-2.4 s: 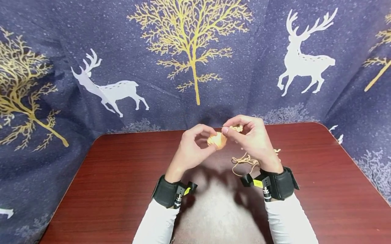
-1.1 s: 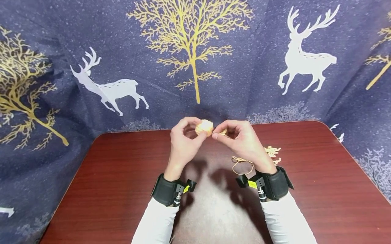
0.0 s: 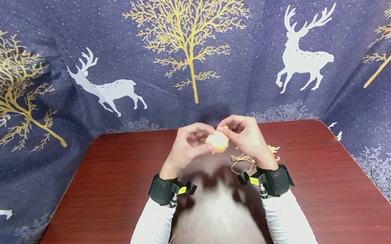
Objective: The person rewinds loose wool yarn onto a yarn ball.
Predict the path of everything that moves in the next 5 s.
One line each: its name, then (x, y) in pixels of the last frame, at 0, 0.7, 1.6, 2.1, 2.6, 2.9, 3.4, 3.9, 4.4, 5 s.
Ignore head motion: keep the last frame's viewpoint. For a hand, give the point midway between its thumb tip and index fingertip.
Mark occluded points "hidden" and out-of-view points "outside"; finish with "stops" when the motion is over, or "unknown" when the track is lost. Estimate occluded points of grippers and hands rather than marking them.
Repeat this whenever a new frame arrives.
yellow yarn ball: (218, 142) (197, 122) (221, 148) (208, 127) (201, 123) (208, 132) (221, 147) (206, 128) (200, 121) (217, 141)
tangle of loose yellow yarn: (252, 159) (253, 159) (251, 159) (254, 159) (251, 160) (248, 162) (249, 162) (249, 162) (245, 164) (242, 161)
left hand: (214, 142) (195, 121) (219, 148) (202, 128) (199, 122) (208, 132) (219, 148) (200, 128) (197, 122) (215, 141)
right hand: (219, 129) (211, 135) (219, 129) (215, 131) (209, 134) (214, 131) (219, 128) (215, 132) (209, 136) (218, 130)

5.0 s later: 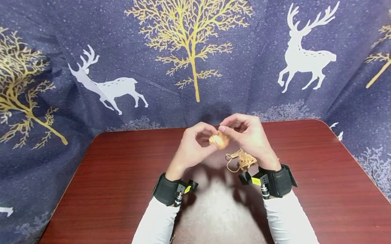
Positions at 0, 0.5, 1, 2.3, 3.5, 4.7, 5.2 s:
yellow yarn ball: (219, 140) (221, 141) (202, 118) (223, 143) (210, 138) (202, 124) (179, 113)
tangle of loose yellow yarn: (244, 160) (243, 159) (237, 160) (233, 162) (226, 164) stops
left hand: (217, 140) (216, 141) (197, 120) (219, 144) (210, 138) (193, 124) (174, 115)
right hand: (220, 128) (220, 129) (210, 136) (221, 128) (214, 137) (216, 133) (220, 133)

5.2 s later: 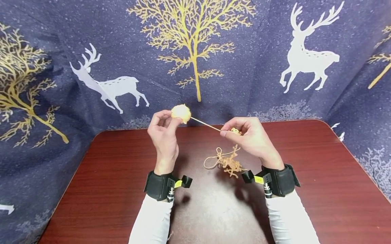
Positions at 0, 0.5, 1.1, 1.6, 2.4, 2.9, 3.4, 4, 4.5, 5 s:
yellow yarn ball: (181, 113) (155, 111) (195, 123) (202, 129) (209, 149) (211, 149) (217, 154) (213, 136) (201, 124) (207, 139)
tangle of loose yellow yarn: (228, 163) (239, 161) (237, 159) (233, 162) (237, 161) (237, 161) (239, 161) (236, 163) stops
left hand: (176, 115) (150, 113) (187, 125) (194, 129) (207, 148) (208, 147) (214, 152) (207, 138) (197, 125) (205, 138)
right hand: (222, 133) (259, 129) (226, 126) (207, 135) (217, 139) (219, 139) (217, 133) (214, 134) (211, 136) (215, 135)

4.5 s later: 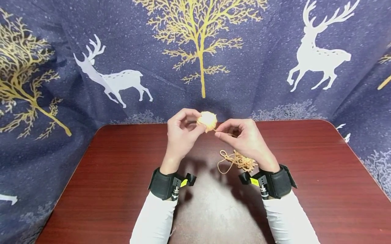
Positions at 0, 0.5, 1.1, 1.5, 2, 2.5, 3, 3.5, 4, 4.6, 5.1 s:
yellow yarn ball: (207, 121) (212, 137) (225, 152) (214, 125) (204, 116) (205, 117) (211, 123) (221, 140) (227, 147) (208, 116) (212, 125)
left hand: (203, 122) (210, 136) (220, 149) (206, 126) (199, 117) (199, 118) (211, 122) (221, 141) (223, 146) (205, 118) (212, 127)
right hand: (216, 134) (220, 133) (222, 130) (220, 131) (213, 134) (212, 136) (218, 132) (226, 130) (228, 128) (215, 132) (220, 130)

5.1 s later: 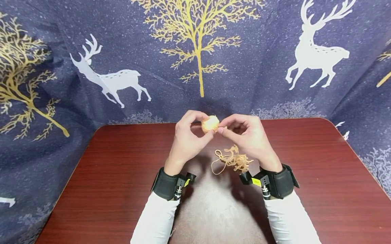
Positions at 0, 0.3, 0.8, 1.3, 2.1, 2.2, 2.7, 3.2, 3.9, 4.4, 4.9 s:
yellow yarn ball: (210, 124) (218, 136) (225, 142) (211, 117) (215, 125) (217, 128) (228, 140) (215, 119) (209, 117) (226, 146) (227, 139)
left hand: (211, 126) (218, 138) (220, 143) (205, 121) (214, 127) (217, 131) (222, 143) (211, 123) (208, 120) (225, 147) (222, 141)
right hand: (219, 129) (225, 126) (226, 125) (217, 130) (225, 125) (228, 123) (230, 122) (219, 128) (221, 127) (228, 124) (225, 124)

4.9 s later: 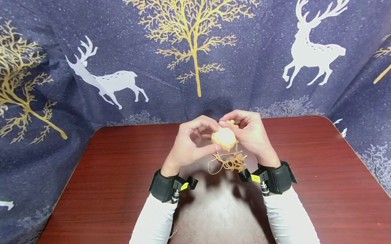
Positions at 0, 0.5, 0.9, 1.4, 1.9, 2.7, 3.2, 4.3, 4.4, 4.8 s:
yellow yarn ball: (224, 138) (203, 114) (205, 120) (222, 147) (226, 143) (200, 111) (210, 122) (218, 125) (213, 120) (201, 111)
left hand: (219, 140) (198, 116) (204, 122) (220, 149) (220, 145) (196, 113) (210, 124) (212, 129) (208, 124) (197, 115)
right hand: (221, 124) (217, 127) (217, 128) (222, 127) (223, 124) (211, 130) (218, 127) (224, 123) (222, 124) (211, 133)

